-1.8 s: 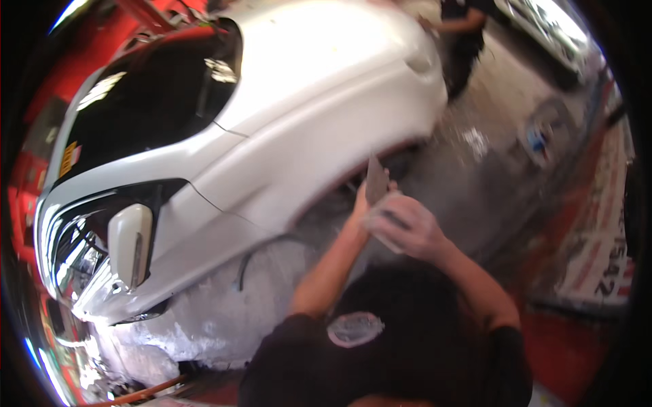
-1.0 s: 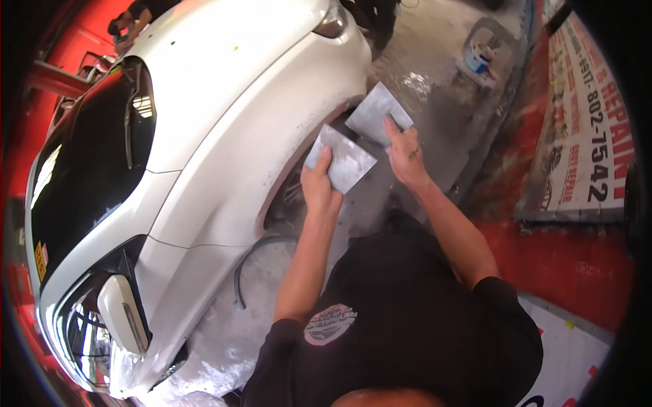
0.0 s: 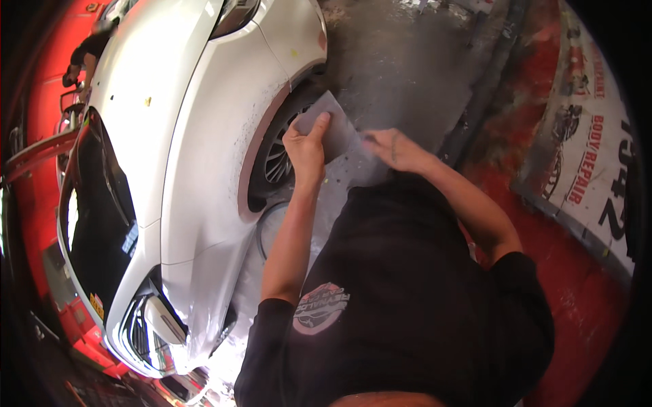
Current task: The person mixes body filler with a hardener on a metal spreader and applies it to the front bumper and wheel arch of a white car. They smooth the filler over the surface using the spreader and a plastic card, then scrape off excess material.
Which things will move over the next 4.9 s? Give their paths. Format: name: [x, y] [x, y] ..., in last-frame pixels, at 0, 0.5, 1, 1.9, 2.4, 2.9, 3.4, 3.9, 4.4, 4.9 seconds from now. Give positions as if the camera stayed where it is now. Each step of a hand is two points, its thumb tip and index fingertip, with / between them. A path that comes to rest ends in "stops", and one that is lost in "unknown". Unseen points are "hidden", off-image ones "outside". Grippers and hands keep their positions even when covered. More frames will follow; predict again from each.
square metal spreader: [326, 127] [371, 126] [384, 88] [374, 73] [369, 87] [401, 110] [373, 103] [378, 105] [386, 108] [364, 135]
square metal spreader: [362, 158] [385, 88] [438, 72] [414, 83] [396, 96] [410, 79] [379, 126] hidden hidden hidden
left hand: [324, 114]/[322, 109] [363, 108]/[365, 104] [379, 70]/[368, 63] [380, 60]/[372, 58] [381, 82]/[375, 71] [401, 107]/[398, 101] [381, 111]/[392, 114] [368, 101]/[377, 104] [376, 105]/[383, 104] [369, 114]/[381, 121]
right hand: [366, 143]/[361, 135] [417, 103]/[409, 91] [442, 79]/[437, 62] [405, 96]/[400, 92] [393, 95]/[398, 81] [416, 81]/[420, 74] [391, 136]/[377, 121] [403, 125]/[400, 108] [408, 115]/[409, 102] [381, 127]/[371, 108]

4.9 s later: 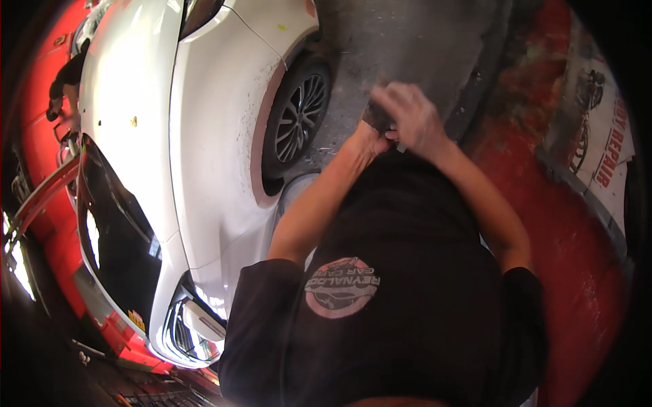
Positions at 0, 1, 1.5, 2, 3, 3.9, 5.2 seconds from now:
square metal spreader: [378, 112] hidden hidden hidden hidden [362, 197] [352, 124]
square metal spreader: hidden [304, 104] [284, 103] [292, 108] [284, 105] [298, 76] [373, 123]
left hand: [381, 89]/[395, 95] [366, 180]/[362, 178] [363, 189]/[361, 187] [361, 193]/[359, 198] [358, 192]/[355, 199] [362, 186]/[358, 197] [341, 112]/[335, 111]
right hand: [397, 106]/[384, 86] [309, 99]/[303, 98] [285, 99]/[284, 103] [301, 113]/[298, 109] [288, 110]/[291, 113] [311, 85]/[307, 78] [381, 123]/[377, 111]

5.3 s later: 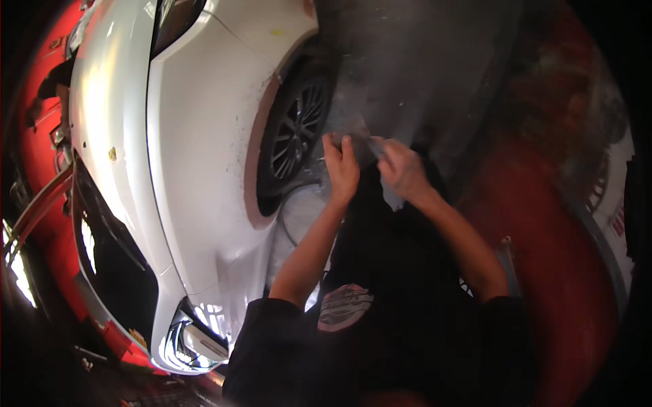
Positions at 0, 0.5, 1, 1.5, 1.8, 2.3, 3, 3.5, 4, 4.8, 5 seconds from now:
square metal spreader: [357, 144] [376, 84] [400, 3] outside outside outside outside hidden hidden outside outside
square metal spreader: [376, 146] [415, 89] [473, 1] outside outside hidden hidden hidden hidden hidden hidden
left hand: [351, 136]/[344, 133] [439, 117]/[435, 106] outside outside outside outside outside unknown
right hand: [384, 150]/[379, 135] [463, 101]/[461, 96] [488, 19]/outside outside unknown

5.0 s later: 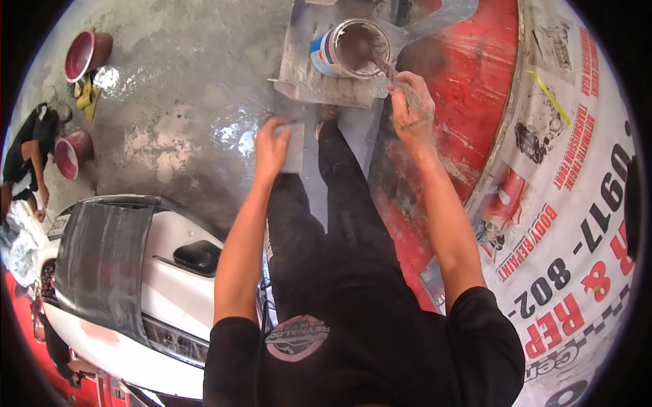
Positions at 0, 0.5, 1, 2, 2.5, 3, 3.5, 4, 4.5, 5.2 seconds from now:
square metal spreader: [289, 149] [319, 83] [317, 74] [314, 74] [311, 74] [307, 80] [300, 86] [304, 87] [310, 85] [304, 91]
square metal spreader: [305, 81] [311, 52] [311, 46] [310, 44] [307, 45] [301, 49] [293, 53] [297, 54] [301, 53] [288, 62]
long metal stirring stick: [394, 77] [398, 81] [412, 74] [402, 69] [401, 82] [385, 79] [396, 66] [390, 70] [394, 75] [402, 79]
left hand: [287, 132]/[285, 123] [328, 61]/[314, 54] [338, 57]/[316, 50] [333, 60]/[314, 50] [331, 60]/[305, 52] [326, 61]/[301, 54] [316, 63]/[290, 61] [319, 64]/[295, 64] [324, 63]/[301, 63] [298, 83]/[289, 74]
right hand: [398, 91]/[399, 82] [401, 95]/[407, 88] [422, 83]/[426, 76] [405, 77]/[399, 69] [410, 120]/[402, 106] [392, 123]/[387, 110] [394, 73]/[395, 62] [393, 89]/[387, 68] [402, 87]/[394, 70] [406, 85]/[402, 71]

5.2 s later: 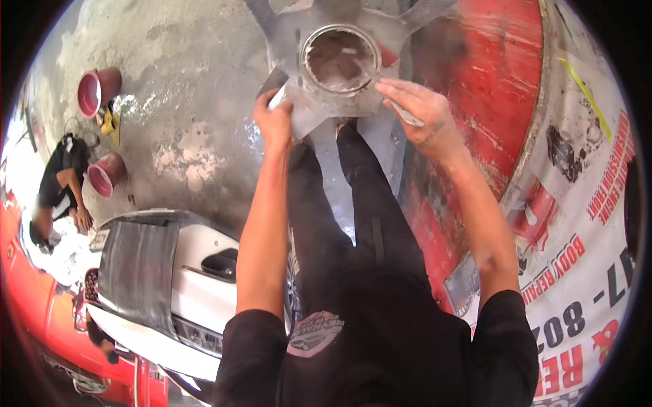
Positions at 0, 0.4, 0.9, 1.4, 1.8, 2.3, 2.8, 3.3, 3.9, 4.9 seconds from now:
square metal spreader: [296, 110] [283, 114] [290, 122] [288, 111] [306, 105] [303, 102] [277, 109] [292, 72] [311, 73] [321, 68]
square metal spreader: [274, 82] [281, 91] [291, 100] [269, 93] [282, 86] [280, 82] [254, 87] [278, 35] [336, 48] [341, 39]
long metal stirring stick: [385, 96] [366, 68] [385, 86] [369, 61] [362, 58] [369, 58] [406, 71] [470, 124] [444, 146] [456, 137]
left hand: [287, 103]/[278, 94] [271, 104]/[264, 96] [274, 115]/[274, 105] [277, 101]/[274, 95] [303, 89]/[294, 83] [302, 87]/[293, 79] [252, 100]/[261, 92] [274, 54]/[283, 46] [267, 59]/[293, 47] [288, 56]/[319, 45]
right hand: [392, 102]/[382, 86] [374, 81]/[364, 67] [398, 110]/[387, 90] [376, 66]/[371, 51] [372, 57]/[364, 50] [387, 46]/[375, 49] [460, 70]/[444, 65] [560, 192]/[549, 166] [512, 231]/[511, 201] [520, 261]/[529, 239]

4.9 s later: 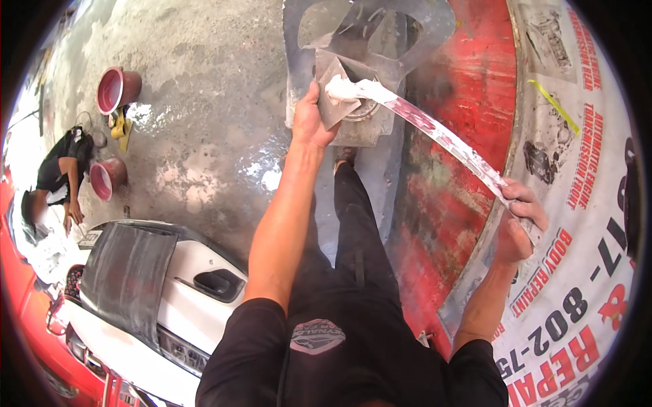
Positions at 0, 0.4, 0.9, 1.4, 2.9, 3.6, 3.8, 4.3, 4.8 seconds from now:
square metal spreader: [337, 94] [339, 93] [297, 123] [310, 118] [312, 113] [279, 177] [275, 181] [308, 139] [288, 211]
square metal spreader: [354, 71] [338, 63] [297, 100] [327, 94] [317, 85] [277, 154] [275, 157] [275, 92] [408, 126]
long metal stirring stick: [443, 135] [460, 132] [390, 108] [366, 107] [366, 107] [366, 107] [366, 107] hidden hidden
left hand: [313, 81]/[337, 75] [307, 78]/[334, 71] [268, 111]/[289, 100] [272, 101]/[301, 89] [276, 106]/[298, 89] [245, 179]/[262, 159] [238, 184]/[257, 161] [235, 152]/[270, 110] [227, 226]/[260, 186]
right hand: [510, 230]/[513, 207] [543, 245]/[545, 220] [420, 132]/[414, 115] [394, 140]/[397, 119] unknown

